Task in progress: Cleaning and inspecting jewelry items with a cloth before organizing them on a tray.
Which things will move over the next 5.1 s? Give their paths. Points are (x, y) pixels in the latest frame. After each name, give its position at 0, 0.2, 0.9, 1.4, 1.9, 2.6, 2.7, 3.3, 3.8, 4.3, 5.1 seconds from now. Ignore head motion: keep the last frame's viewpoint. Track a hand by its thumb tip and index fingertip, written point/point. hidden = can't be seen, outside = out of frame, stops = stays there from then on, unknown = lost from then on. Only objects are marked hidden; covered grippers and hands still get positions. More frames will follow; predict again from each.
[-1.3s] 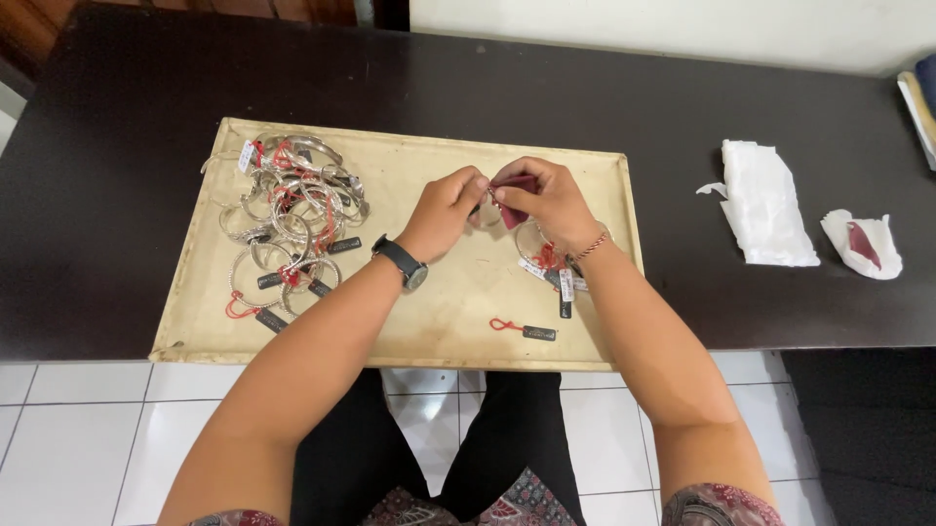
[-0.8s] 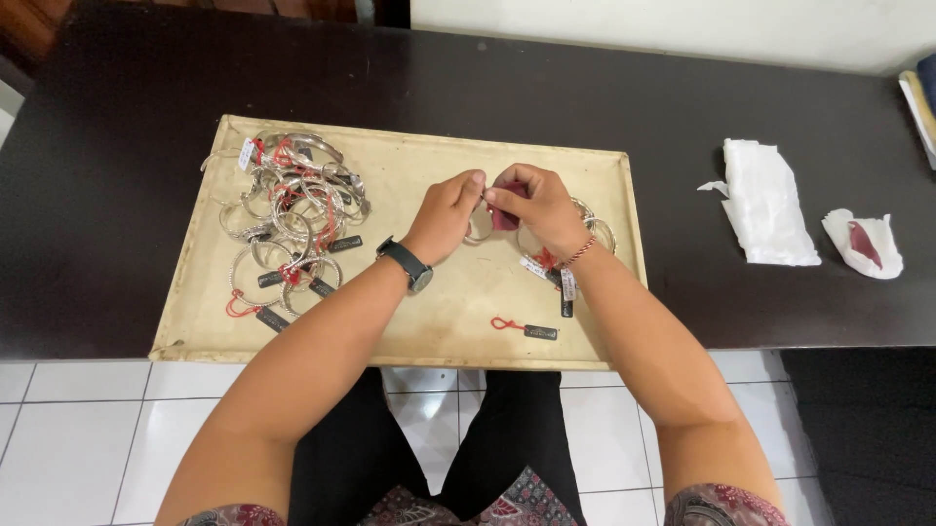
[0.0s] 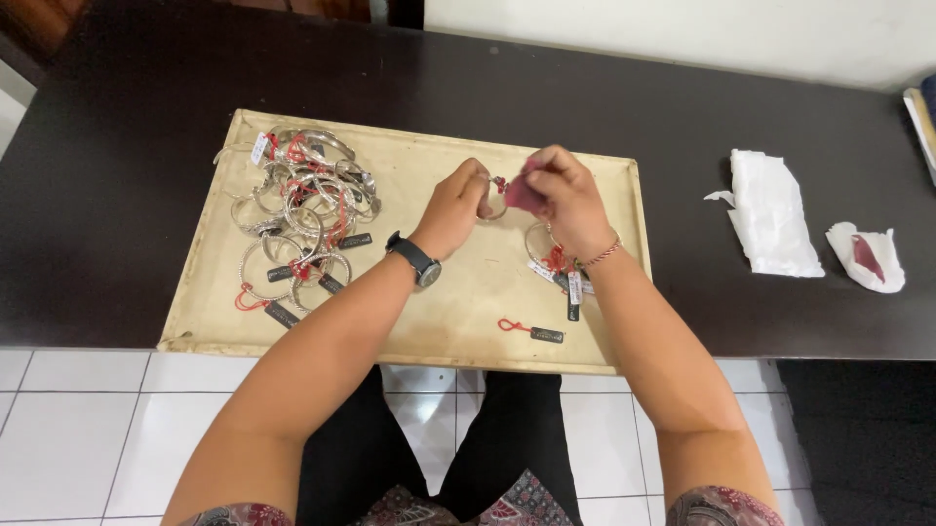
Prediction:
maroon polishing cloth: (524, 191) (503, 192) (508, 195) (499, 205) (501, 198) (509, 205) (508, 203) (502, 187) (510, 199) (509, 203) (512, 207)
thin silver bangle: (490, 200) (490, 204) (493, 201) (490, 202) (486, 204) (490, 201) (489, 199) (492, 196) (497, 186) (504, 187) (509, 182)
right hand: (528, 177)/(527, 169) (502, 194)/(510, 173) (504, 193)/(504, 177) (499, 198)/(503, 174) (498, 193)/(503, 181) (509, 193)/(507, 181) (512, 193)/(511, 180) (514, 169)/(506, 172) (517, 180)/(509, 174) (515, 188)/(510, 175) (517, 189)/(513, 170)

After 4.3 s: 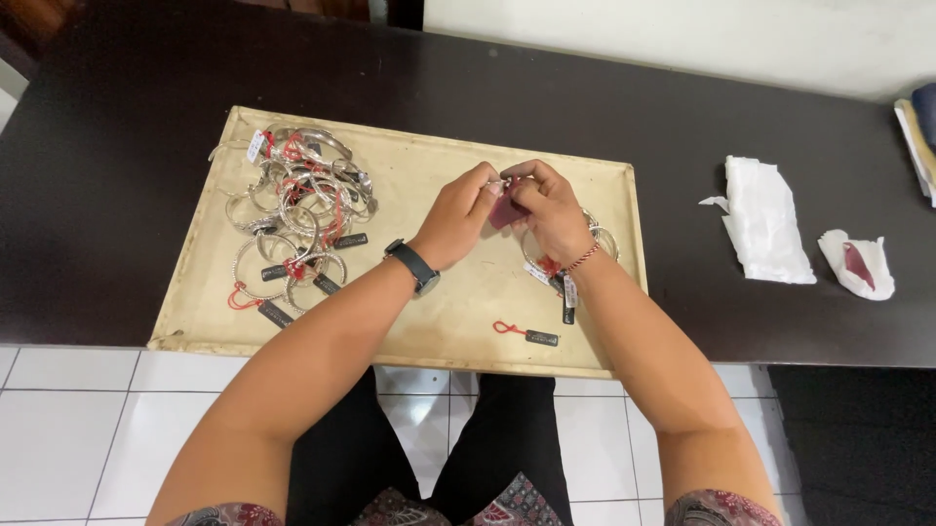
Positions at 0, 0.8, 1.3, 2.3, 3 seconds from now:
maroon polishing cloth: (506, 206) (509, 209) (512, 207) (513, 188) (501, 194)
thin silver bangle: (502, 190) (507, 184) (508, 185) (493, 171) (491, 167)
left hand: (493, 179)/(497, 193) (497, 182)/(499, 193) (500, 183)/(501, 191) (502, 205)/(500, 201) (499, 207)/(498, 212)
right hand: (513, 191)/(508, 178) (514, 192)/(510, 172) (516, 193)/(510, 173) (515, 172)/(516, 171) (506, 184)/(520, 163)

